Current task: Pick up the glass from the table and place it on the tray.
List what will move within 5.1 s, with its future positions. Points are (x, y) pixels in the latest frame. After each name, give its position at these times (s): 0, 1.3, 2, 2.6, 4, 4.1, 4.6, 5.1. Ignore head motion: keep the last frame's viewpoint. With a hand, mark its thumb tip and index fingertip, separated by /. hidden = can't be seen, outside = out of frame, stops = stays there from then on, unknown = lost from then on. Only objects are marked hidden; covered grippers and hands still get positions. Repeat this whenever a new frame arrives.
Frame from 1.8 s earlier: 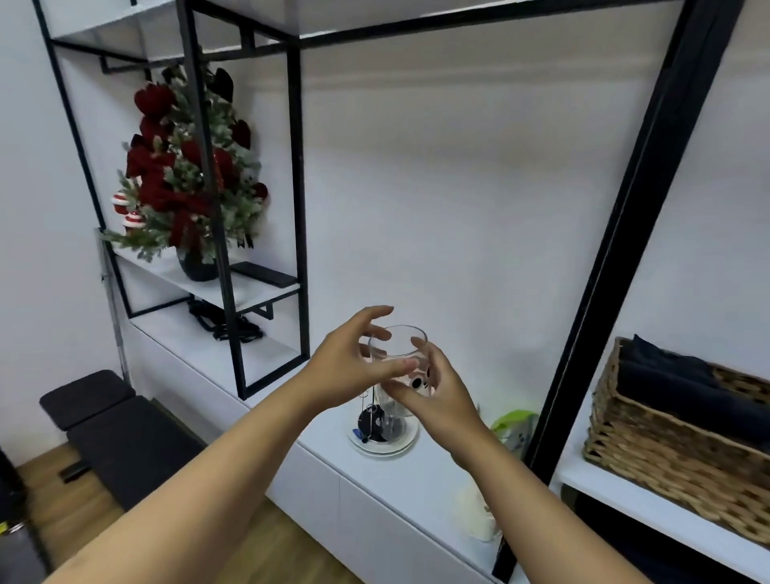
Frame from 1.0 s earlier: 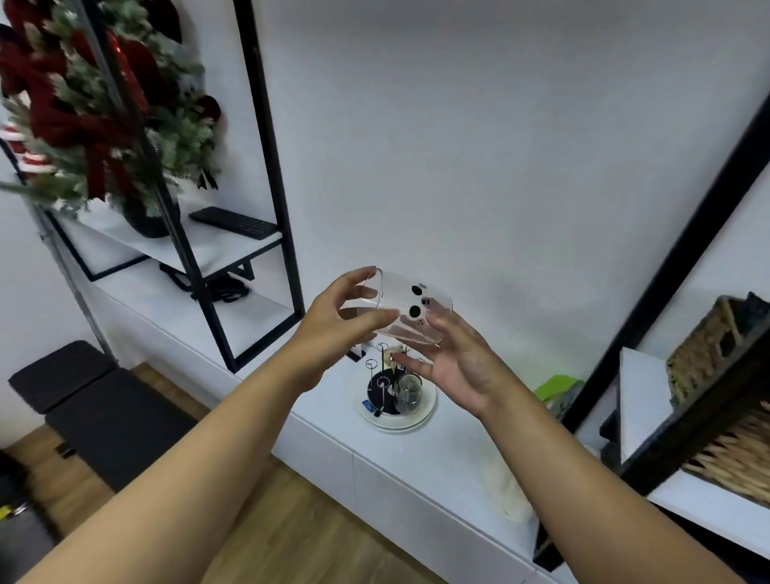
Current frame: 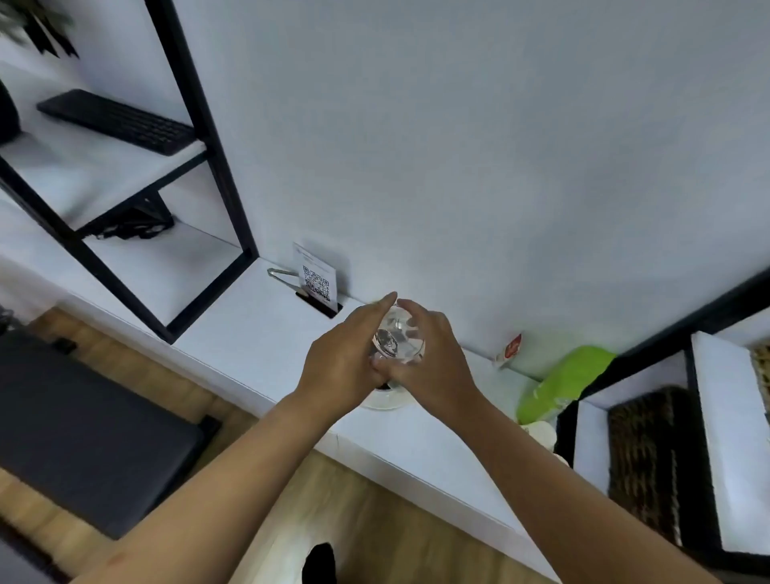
clear glass with panda print: (398, 338) (371, 357) (368, 368) (369, 373) (369, 373) (369, 373) hidden hidden
left hand: (387, 372)/(393, 295) (375, 379)/(370, 338) (374, 389)/(368, 350) (374, 400)/(365, 344) (157, 453)/(112, 346) outside unknown
right hand: (370, 363)/(394, 303) (389, 376)/(401, 343) (391, 384)/(398, 348) (395, 386)/(405, 344) (199, 414)/(180, 290) (40, 525)/(3, 342) unknown

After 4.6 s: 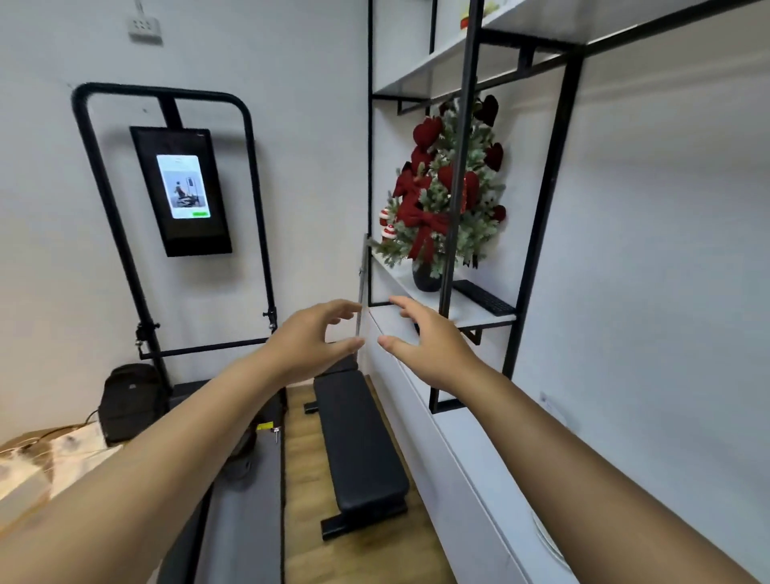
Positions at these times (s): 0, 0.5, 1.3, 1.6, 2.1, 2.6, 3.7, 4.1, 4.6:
left hand: (363, 338)/(359, 305) (264, 427)/(248, 372) unknown
right hand: (381, 334)/(390, 293) (300, 412)/(300, 346) unknown

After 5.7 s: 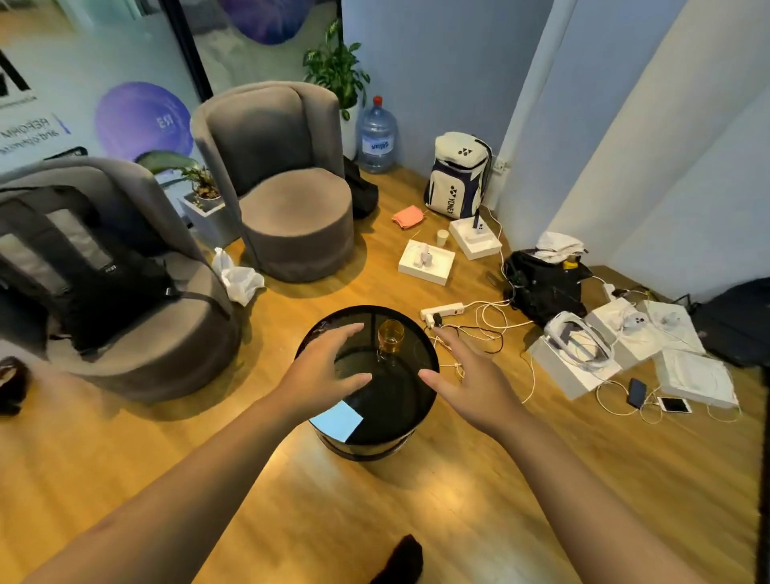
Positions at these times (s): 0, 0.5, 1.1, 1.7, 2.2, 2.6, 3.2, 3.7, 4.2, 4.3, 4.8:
amber glass: (390, 337) (390, 337) (390, 337) (393, 336) (388, 313) (392, 270) (411, 188) (507, 206) hidden hidden hidden
left hand: (372, 371)/(362, 321) (393, 319)/(384, 286) (397, 340)/(396, 303) (401, 343)/(392, 313) (397, 321)/(391, 286) (403, 282)/(396, 237) (442, 203)/(423, 93) (596, 229)/outside unknown
right hand: (419, 363)/(433, 320) (412, 321)/(425, 296) (398, 335)/(414, 319) (408, 357)/(426, 341) (396, 338)/(417, 320) (396, 289)/(425, 262) (396, 232)/(464, 172) (423, 229)/(576, 129) unknown

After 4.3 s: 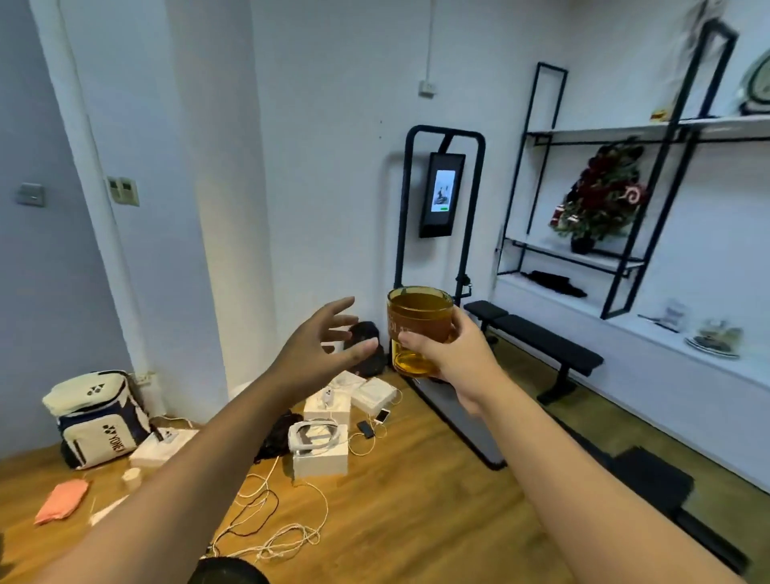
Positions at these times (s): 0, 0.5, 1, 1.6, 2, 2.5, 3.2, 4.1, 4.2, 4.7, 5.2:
amber glass: (421, 329) (664, 376) outside outside outside outside outside outside outside outside outside
left hand: (378, 340)/(357, 294) (614, 395)/(598, 334) outside outside outside outside outside outside outside outside outside
right hand: (400, 337)/(424, 303) (647, 378)/(681, 351) outside outside outside outside outside outside outside outside outside

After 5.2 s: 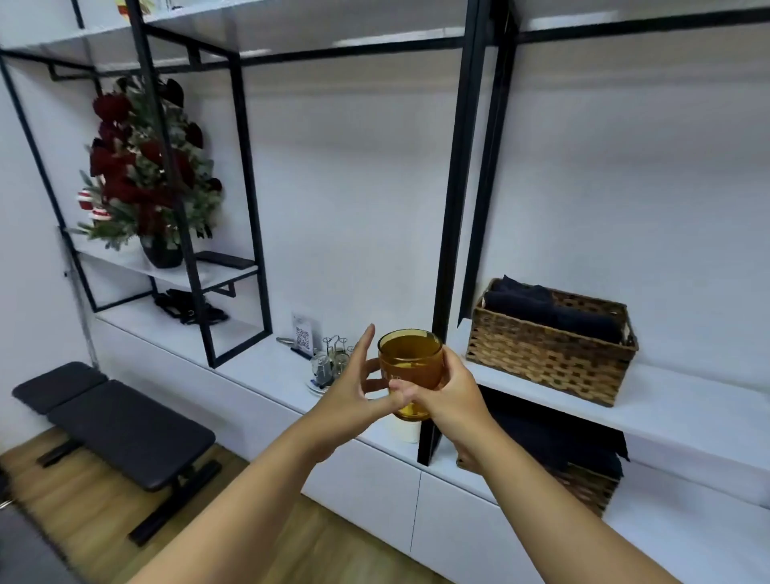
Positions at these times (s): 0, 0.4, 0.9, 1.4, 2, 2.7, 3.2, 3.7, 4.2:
amber glass: (411, 370) (353, 330) (285, 291) (269, 271) (293, 276) (305, 296) (305, 325) (311, 339) (314, 348)
left hand: (416, 389)/(376, 322) (373, 330)/(328, 292) (299, 286)/(273, 262) (273, 264)/(255, 251) (294, 287)/(285, 258) (306, 303)/(306, 290) (308, 334)/(309, 319) (311, 347)/(315, 333) (313, 357)/(320, 342)
right hand: (389, 384)/(412, 347) (342, 342)/(352, 317) (280, 297)/(295, 278) (282, 274)/(278, 282) (293, 277)/(301, 265) (297, 302)/(313, 284) (318, 346)/(332, 336) (317, 355)/(339, 346) (318, 361)/(342, 351)

